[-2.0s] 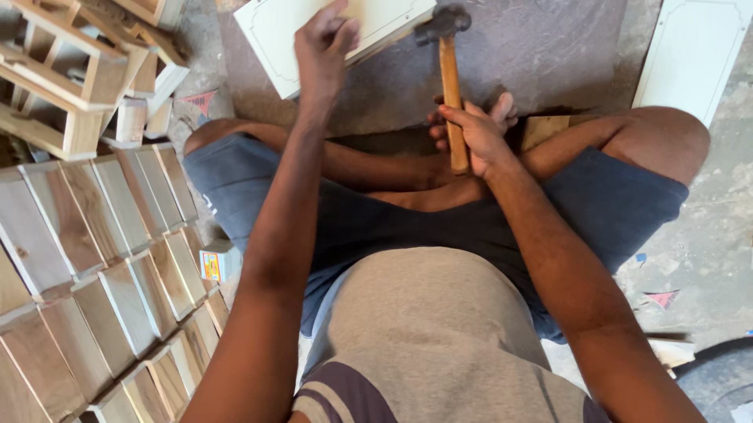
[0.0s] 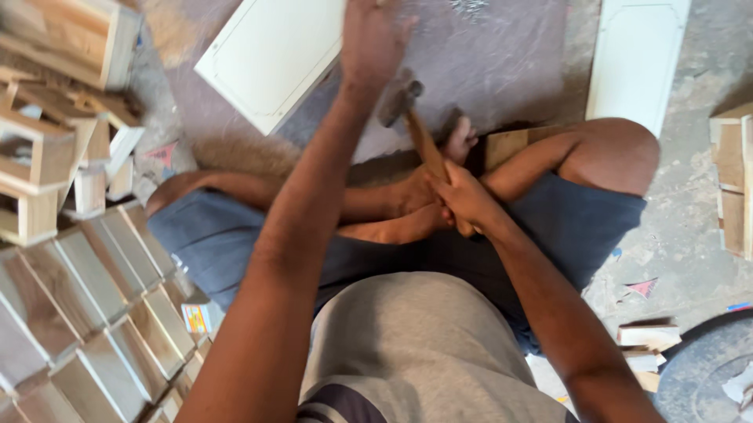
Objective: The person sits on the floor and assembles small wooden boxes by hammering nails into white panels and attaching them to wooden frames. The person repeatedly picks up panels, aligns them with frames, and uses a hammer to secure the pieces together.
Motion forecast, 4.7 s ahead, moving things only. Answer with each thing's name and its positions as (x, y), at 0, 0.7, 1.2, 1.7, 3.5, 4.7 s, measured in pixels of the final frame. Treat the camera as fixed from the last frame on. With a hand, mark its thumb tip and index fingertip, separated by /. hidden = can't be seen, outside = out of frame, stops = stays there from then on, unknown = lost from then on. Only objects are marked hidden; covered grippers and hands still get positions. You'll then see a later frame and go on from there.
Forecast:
hammer with wooden handle: (426, 147) (427, 132) (427, 120) (419, 111) (379, 53) outside
wooden box with white panel: (280, 56) (280, 56) (280, 56) (280, 56) (294, 59) (305, 25)
left hand: (422, 19)/outside outside (407, 1)/outside (272, 85)/(267, 80) (294, 97)/(263, 37) (295, 108)/(268, 42)
right hand: (426, 173)/(429, 177) (419, 155)/(433, 159) (422, 149)/(433, 152) (417, 152)/(429, 144) (376, 114)/(382, 97) (440, 30)/(451, 32)

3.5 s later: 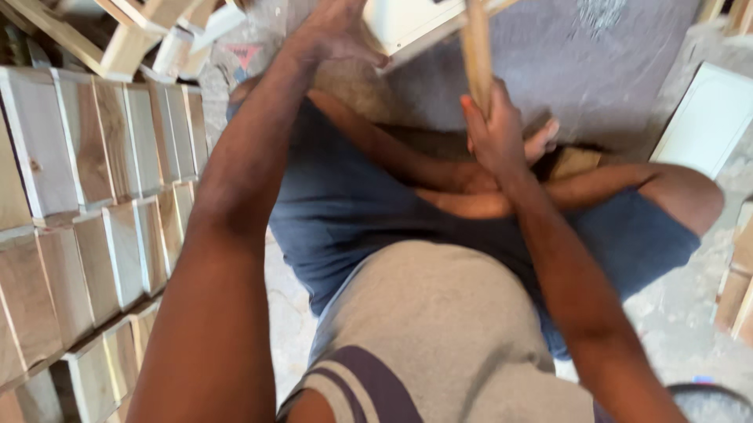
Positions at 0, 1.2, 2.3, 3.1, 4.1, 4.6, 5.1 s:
hammer with wooden handle: (478, 53) (603, 2) (527, 191) (534, 216) stops
wooden box with white panel: (418, 21) outside (509, 65) outside outside hidden hidden
left hand: (385, 60)/outside (397, 68)/outside (496, 78)/(483, 15) (435, 121)/(433, 101) (432, 99)/(425, 76) (451, 94)/(440, 72) (446, 87)/(430, 88)
right hand: (467, 104)/(475, 92) (562, 51)/(566, 58) (525, 175)/(537, 156) outside outside unknown

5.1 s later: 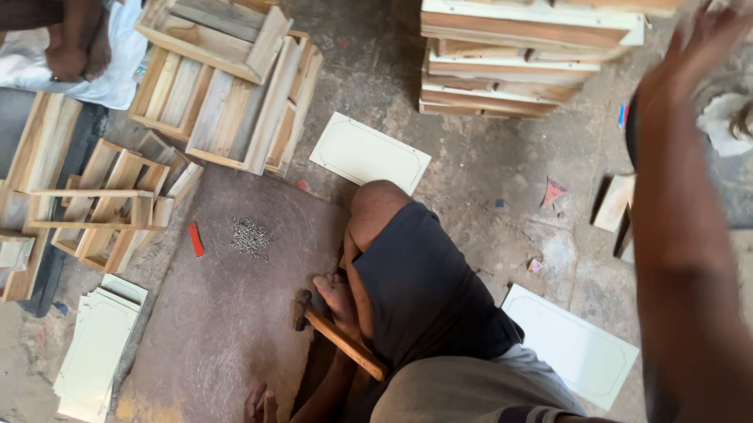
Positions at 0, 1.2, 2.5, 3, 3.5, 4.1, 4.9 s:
open wooden box frame: (214, 33) (160, 79) (242, 384) (247, 392) outside outside (248, 419)
white panel with printed border: (369, 154) (369, 154) (369, 154) (369, 140) (292, 315) (326, 357) (253, 393)
left hand: (262, 380)/(268, 383) (285, 389)/(281, 385) (260, 419)/outside outside outside (321, 382)/(302, 383) outside
right hand: outside (230, 105)/(228, 81) (416, 157)/(408, 134) (413, 155)/(411, 130) (368, 285)/(328, 243) (389, 320)/(339, 310) (299, 352)/(258, 318)

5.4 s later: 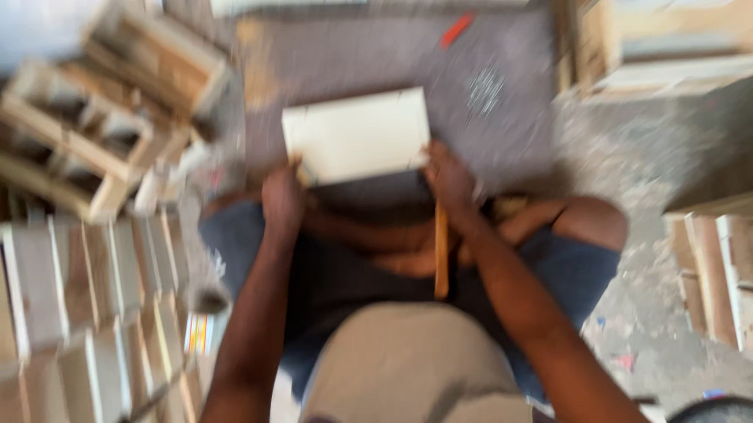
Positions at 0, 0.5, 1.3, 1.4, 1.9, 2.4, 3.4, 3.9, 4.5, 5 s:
white panel with printed border: (356, 136) (353, 132) (349, 129) (350, 128) (350, 132) (350, 133) (351, 129) (353, 129) (350, 117) (360, 125)
left hand: (297, 179)/(299, 156) (326, 163)/(307, 137) (390, 95)/(386, 88) (389, 95)/(385, 88) (389, 94)/(385, 88) (386, 100)/(382, 93) (290, 172)/(295, 146) (355, 158)/(341, 121) (462, 119)/(458, 114) (393, 115)/(394, 104)
right hand: (425, 167)/(425, 147) (417, 166)/(416, 155) (407, 163)/(412, 143) (407, 161)/(413, 141) (407, 162)/(412, 143) (407, 164)/(411, 145) (409, 160)/(415, 143) (402, 163)/(407, 145) (415, 160)/(415, 143) (415, 159)/(416, 143)

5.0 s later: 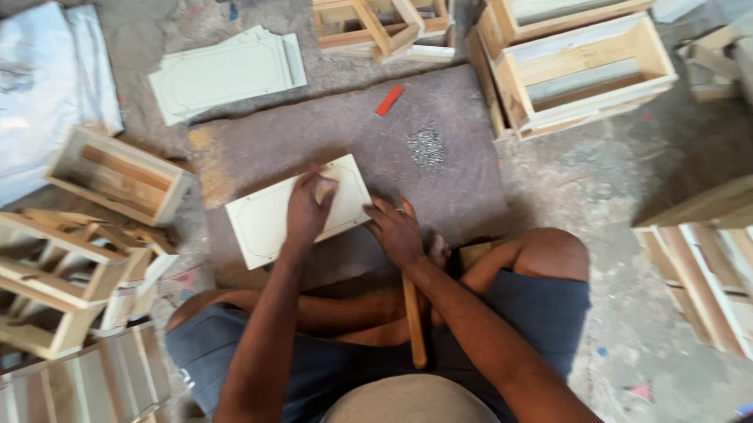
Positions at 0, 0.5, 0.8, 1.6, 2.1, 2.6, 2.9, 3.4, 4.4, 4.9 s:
hammer with wooden handle: (413, 308) (413, 308) (413, 308) (409, 269) (389, 234) (400, 224) (428, 286) (414, 267) stops
open wooden box frame: (299, 214) (299, 214) (299, 214) (299, 214) (299, 214) (299, 214) (304, 222) (310, 207) (310, 198) (310, 198)
white panel with printed border: (299, 211) (302, 215) (297, 217) (290, 220) (290, 221) (298, 223) (308, 217) (307, 204) (307, 196) (307, 196)
left hand: (329, 192)/(327, 183) (331, 189)/(328, 182) (342, 226)/(340, 221) (346, 223)/(344, 218) (346, 226)/(340, 205) (344, 223)/(331, 204) (298, 260)/(284, 205) (299, 249)/(271, 190) (401, 169)/(401, 170) (308, 222)/(312, 219)
right hand: (363, 225)/(359, 210) (371, 231)/(365, 215) (356, 227)/(356, 209) (402, 278)/(411, 263) (395, 258)/(405, 230) (403, 249)/(413, 247) (422, 299)/(429, 302) (407, 284)/(416, 289) (402, 284)/(409, 290) (404, 283)/(405, 286)

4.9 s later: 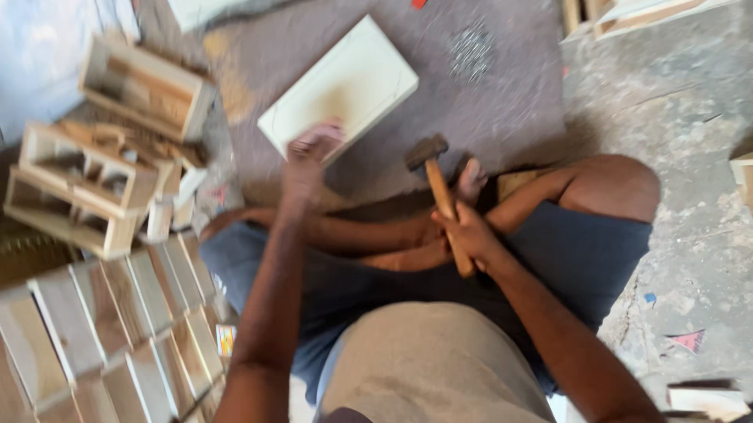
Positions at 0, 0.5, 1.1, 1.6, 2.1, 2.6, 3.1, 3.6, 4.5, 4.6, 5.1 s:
hammer with wooden handle: (444, 200) (419, 194) (363, 169) (376, 161) (396, 150) (443, 205) (449, 201) (450, 206) (444, 206) stops
open wooden box frame: (340, 94) (340, 94) (340, 94) (349, 101) (359, 107) (369, 115) (329, 127) (328, 136) (317, 129) stops
white panel with printed border: (338, 90) (338, 90) (338, 90) (352, 102) (368, 115) (384, 128) (328, 123) (328, 133) (315, 127) stops
left hand: (334, 140)/(340, 136) (306, 160)/(302, 156) (318, 155)/(315, 151) unknown
right hand: (436, 214)/(438, 218) (415, 214)/(423, 218) (369, 204)/(381, 190) (382, 203)/(390, 178) (403, 193)/(411, 185) (440, 224)/(451, 228) (444, 223)/(451, 227) (440, 225)/(454, 195) (436, 223)/(430, 192) (437, 222)/(430, 191) (436, 218)/(441, 193)

